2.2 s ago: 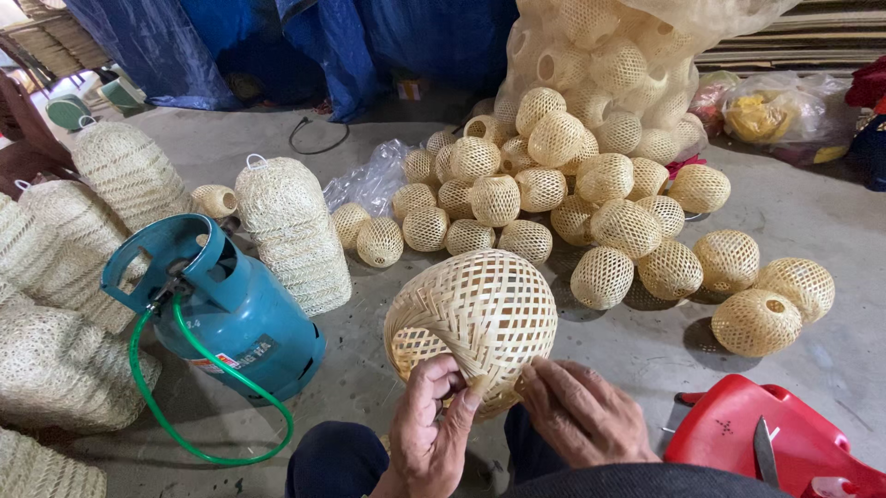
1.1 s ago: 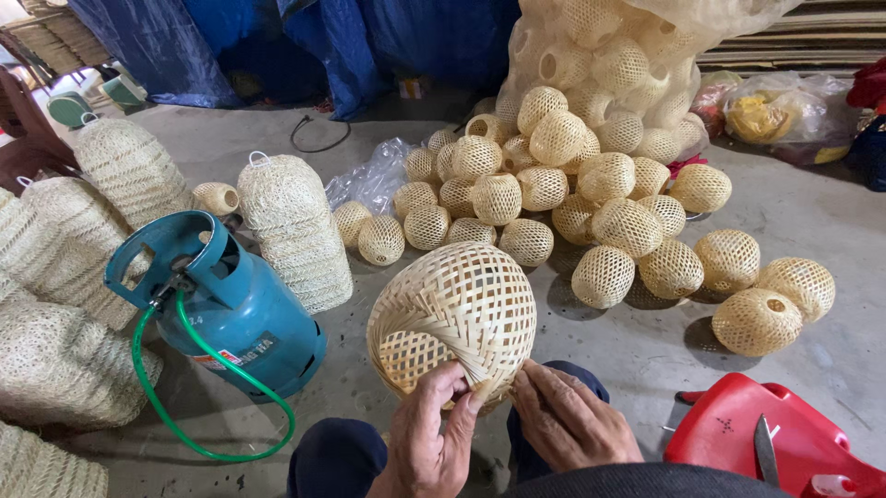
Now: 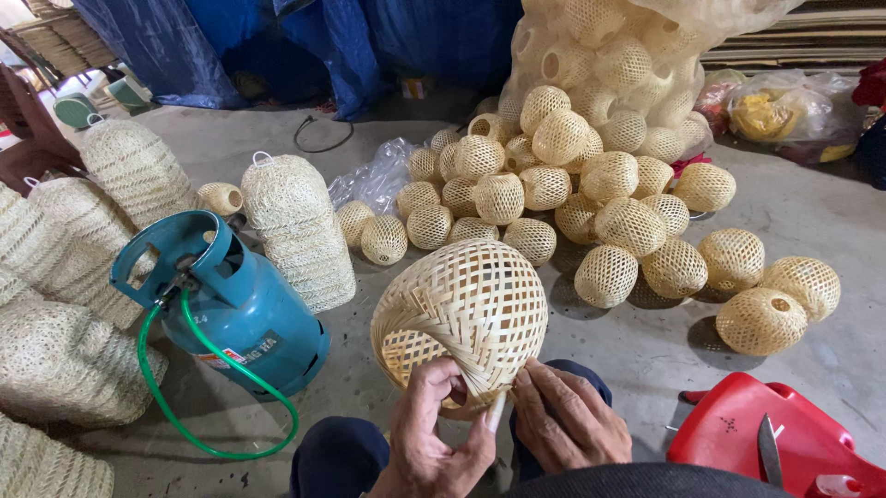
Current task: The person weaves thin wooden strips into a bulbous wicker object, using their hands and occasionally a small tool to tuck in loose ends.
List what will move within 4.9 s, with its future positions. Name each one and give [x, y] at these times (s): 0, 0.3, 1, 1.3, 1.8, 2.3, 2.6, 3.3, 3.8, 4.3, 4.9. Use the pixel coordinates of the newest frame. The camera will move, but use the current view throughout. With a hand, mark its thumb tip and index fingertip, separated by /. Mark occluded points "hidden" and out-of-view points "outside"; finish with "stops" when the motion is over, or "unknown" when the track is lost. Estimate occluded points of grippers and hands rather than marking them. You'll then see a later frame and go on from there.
bulbous woven bamboo basket: [461, 320] [463, 311] [442, 298] [450, 295] [444, 295] [434, 293] [434, 296] [434, 302] [440, 296] [452, 295] [444, 295]
left hand: [487, 413]/[462, 367] [483, 401]/[465, 357] [484, 390]/[471, 363] [490, 393]/[480, 369] [495, 384]/[473, 357] [484, 382]/[463, 361] [479, 388]/[459, 362] [477, 392]/[453, 359] [478, 395]/[446, 359] [482, 400]/[442, 356] [473, 397]/[435, 346]
right hand: [521, 400]/[520, 371] [525, 391]/[528, 361] [513, 396]/[517, 365] [516, 387]/[524, 382] [513, 379]/[535, 374] [502, 376]/[516, 350] [501, 382]/[511, 349] [493, 381]/[500, 347] [496, 387]/[494, 358] [498, 394]/[492, 374] [500, 394]/[490, 372]

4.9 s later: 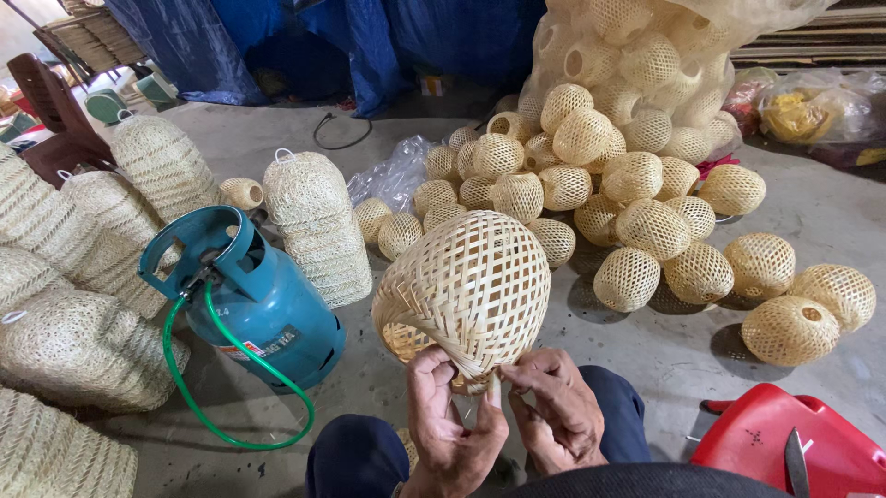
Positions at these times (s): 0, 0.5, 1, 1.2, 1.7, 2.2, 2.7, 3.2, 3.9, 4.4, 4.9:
bulbous woven bamboo basket: [462, 295] [461, 292] [452, 294] [456, 295] [460, 296] [458, 300] [451, 302] [446, 311] [444, 316] [453, 318] [457, 316]
left hand: [489, 398]/[452, 346] [496, 402]/[454, 351] [495, 413]/[454, 364] [495, 416]/[457, 364] [492, 413]/[452, 358] [491, 412]/[450, 358] [489, 407]/[446, 355] [478, 407]/[446, 347] [483, 402]/[451, 346] [478, 404]/[446, 345] [483, 411]/[454, 351]
right hand: [517, 396]/[508, 374] [510, 400]/[507, 373] [497, 418]/[512, 381] [497, 418]/[511, 382] [497, 414]/[508, 377] [495, 417]/[502, 377] [496, 410]/[496, 371] [490, 410]/[493, 364] [489, 412]/[495, 358] [510, 398]/[514, 360] [511, 404]/[517, 362]

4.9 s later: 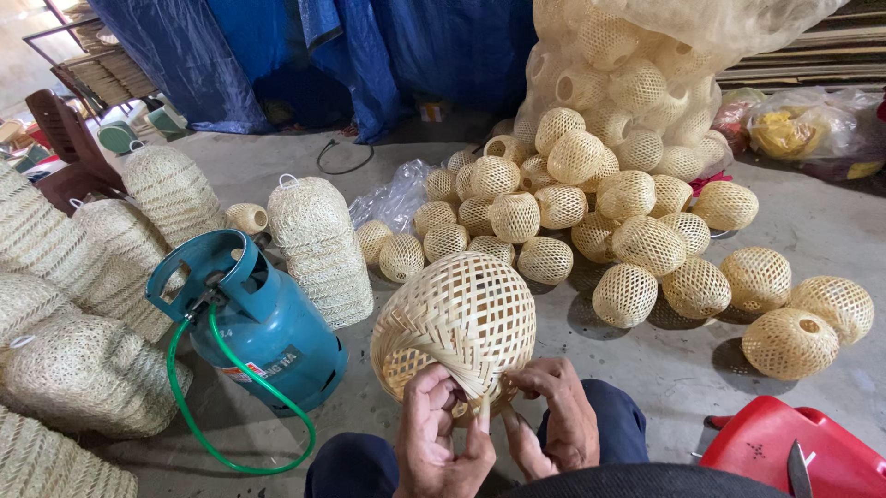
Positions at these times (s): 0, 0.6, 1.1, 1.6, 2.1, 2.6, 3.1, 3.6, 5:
bulbous woven bamboo basket: [454, 329] [473, 330] [472, 324] [468, 324] [471, 327] [476, 340] [464, 348] [466, 362] [481, 345]
left hand: [482, 424]/[452, 364] [476, 403]/[442, 357] [479, 426]/[450, 364] [479, 426]/[450, 366] [483, 413]/[458, 359] [474, 401]/[453, 353] [477, 395]/[472, 348] [478, 399]/[480, 354] [468, 396]/[459, 337]
right hand: [508, 415]/[513, 374] [529, 410]/[544, 373] [511, 420]/[520, 380] [510, 420]/[522, 385] [511, 417]/[520, 382] [521, 418]/[522, 378] [527, 394]/[516, 370] [534, 415]/[513, 370] [560, 348]/[557, 311]

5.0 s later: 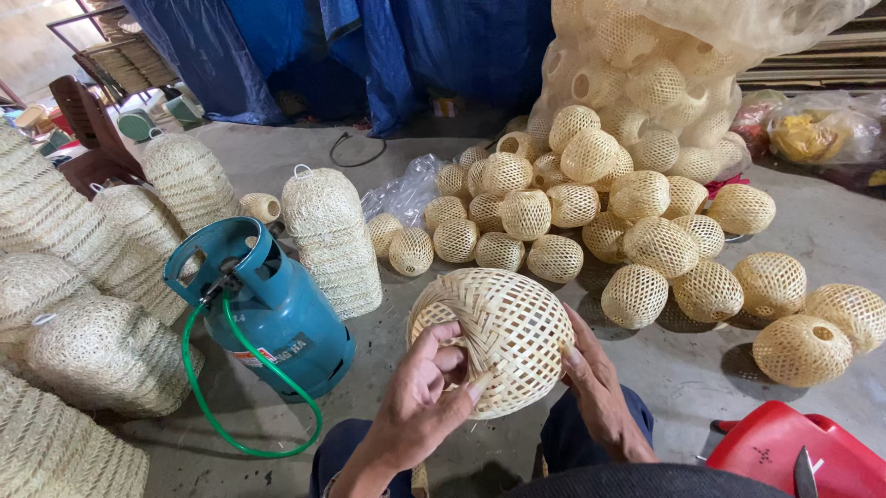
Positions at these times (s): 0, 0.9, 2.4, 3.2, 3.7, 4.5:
bulbous woven bamboo basket: [490, 340] [483, 339] [453, 304] [474, 318] [448, 296] [443, 300]
left hand: [477, 389]/[468, 331] [480, 387]/[465, 331] [489, 393]/[463, 345] [477, 385]/[458, 332] [487, 394]/[465, 357] [484, 385]/[473, 359]
right hand: [569, 346]/[566, 309] [560, 351]/[575, 308] [527, 386]/[517, 369] [504, 405]/[504, 367] [513, 383]/[513, 371] [503, 379]/[513, 377]

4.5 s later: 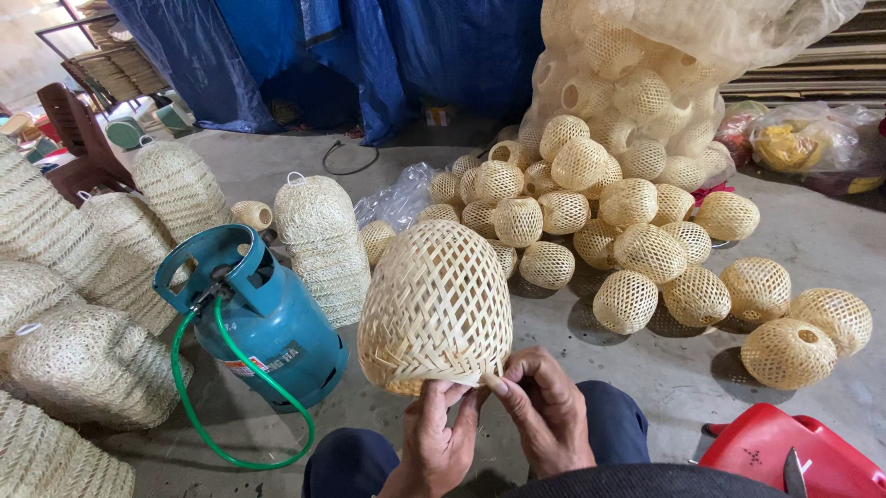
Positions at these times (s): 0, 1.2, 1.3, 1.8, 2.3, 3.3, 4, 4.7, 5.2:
bulbous woven bamboo basket: [436, 307] [407, 301] [404, 293] [389, 275] [382, 274] [377, 280] [379, 280] [384, 280] [374, 286]
left hand: [477, 392]/[466, 366] [459, 379]/[445, 360] [455, 370]/[442, 353] [438, 354]/[427, 335] [429, 342]/[417, 323] [426, 342]/[412, 318] [427, 344]/[413, 322] [426, 348]/[413, 315] [427, 347]/[414, 322]
right hand: [496, 385]/[505, 384] [503, 369]/[490, 356] [498, 359]/[486, 349] [462, 337]/[465, 341] [450, 328]/[459, 325] [464, 319]/[453, 306] [456, 333]/[467, 319] [459, 327]/[464, 314] [455, 334]/[448, 317]

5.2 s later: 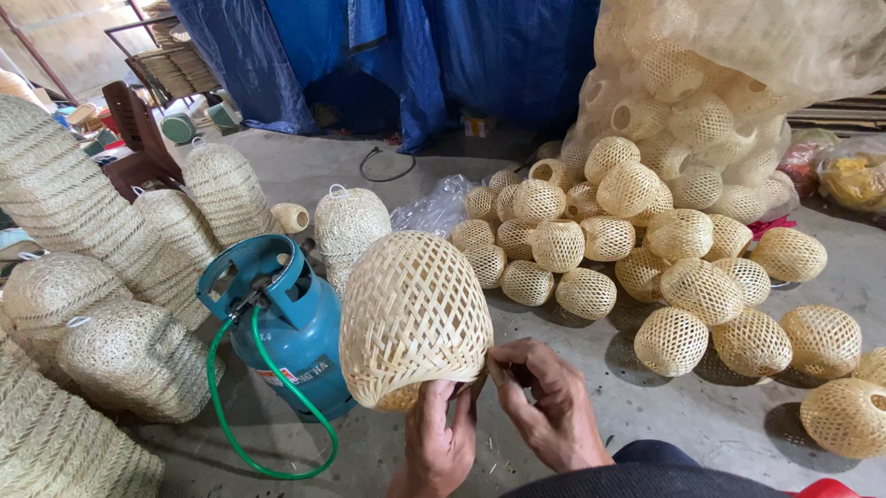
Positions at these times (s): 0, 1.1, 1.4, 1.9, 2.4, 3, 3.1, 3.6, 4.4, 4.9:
bulbous woven bamboo basket: [415, 320] [404, 324] [398, 323] [409, 326] [434, 328] [450, 335] [447, 337] [445, 342] [445, 365] [436, 361]
left hand: [466, 389]/[455, 363] [467, 385]/[449, 355] [456, 384]/[436, 353] [458, 393]/[441, 358] [464, 395]/[449, 351] [468, 398]/[450, 356] [468, 402]/[449, 355] [465, 415]/[450, 365] [461, 412]/[465, 364] [469, 423]/[464, 384]
right hand: [500, 381]/[493, 363] [489, 379]/[482, 357] [491, 378]/[481, 366] [498, 350]/[499, 359] [510, 361]/[503, 334] [490, 413]/[492, 375] [491, 416]/[490, 377] [491, 420]/[478, 393] [502, 403]/[486, 369] [494, 414]/[494, 392]

